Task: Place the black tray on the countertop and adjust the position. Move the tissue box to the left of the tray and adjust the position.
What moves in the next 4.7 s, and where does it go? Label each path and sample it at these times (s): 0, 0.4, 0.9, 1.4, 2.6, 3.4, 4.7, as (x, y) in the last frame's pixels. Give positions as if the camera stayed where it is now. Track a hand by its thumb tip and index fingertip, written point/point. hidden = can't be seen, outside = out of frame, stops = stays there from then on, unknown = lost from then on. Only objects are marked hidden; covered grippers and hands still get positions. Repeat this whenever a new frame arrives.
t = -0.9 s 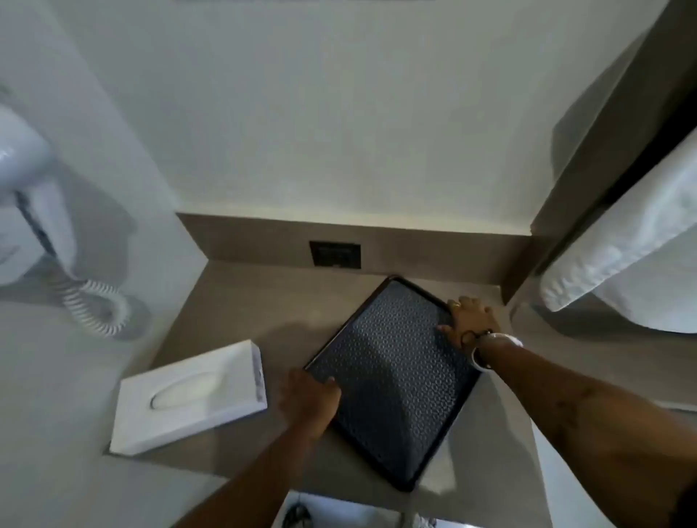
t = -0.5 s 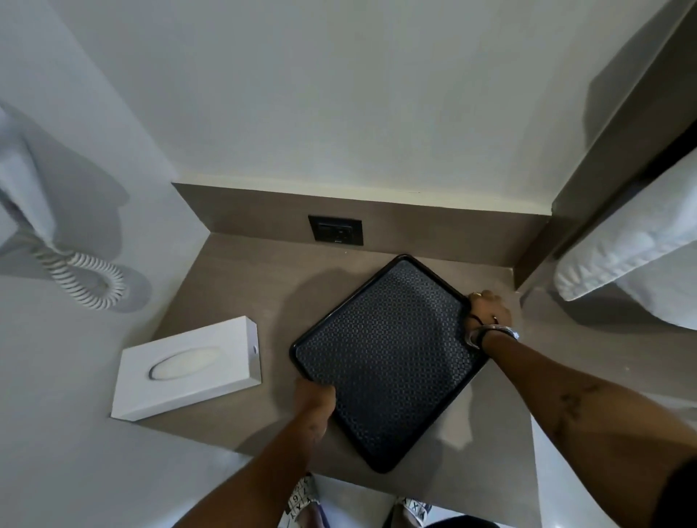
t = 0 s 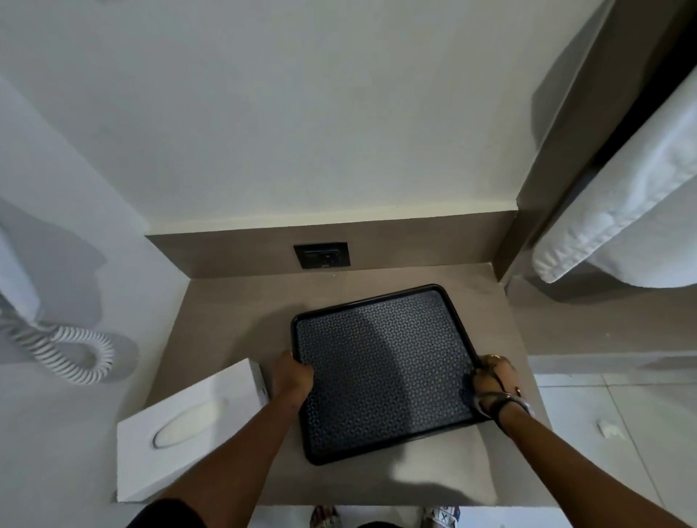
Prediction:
black rectangular tray: (383, 368) (377, 373) (377, 368) (378, 356) (371, 324) stops
white tissue box: (191, 426) (191, 426) (191, 426) (191, 426) (191, 426) (195, 410) (181, 337)
left hand: (303, 364)/(307, 370) (300, 360)/(301, 360) (358, 406)/(331, 370) (363, 431)/(337, 391) (302, 401)/(274, 339) (218, 437)/(197, 366) (239, 375)/(205, 332)
right hand: (475, 379)/(468, 372) (475, 399)/(470, 394) (413, 426)/(435, 389) (388, 434)/(410, 392) (320, 447)/(336, 396) (272, 479)/(294, 415) (276, 470)/(292, 412)

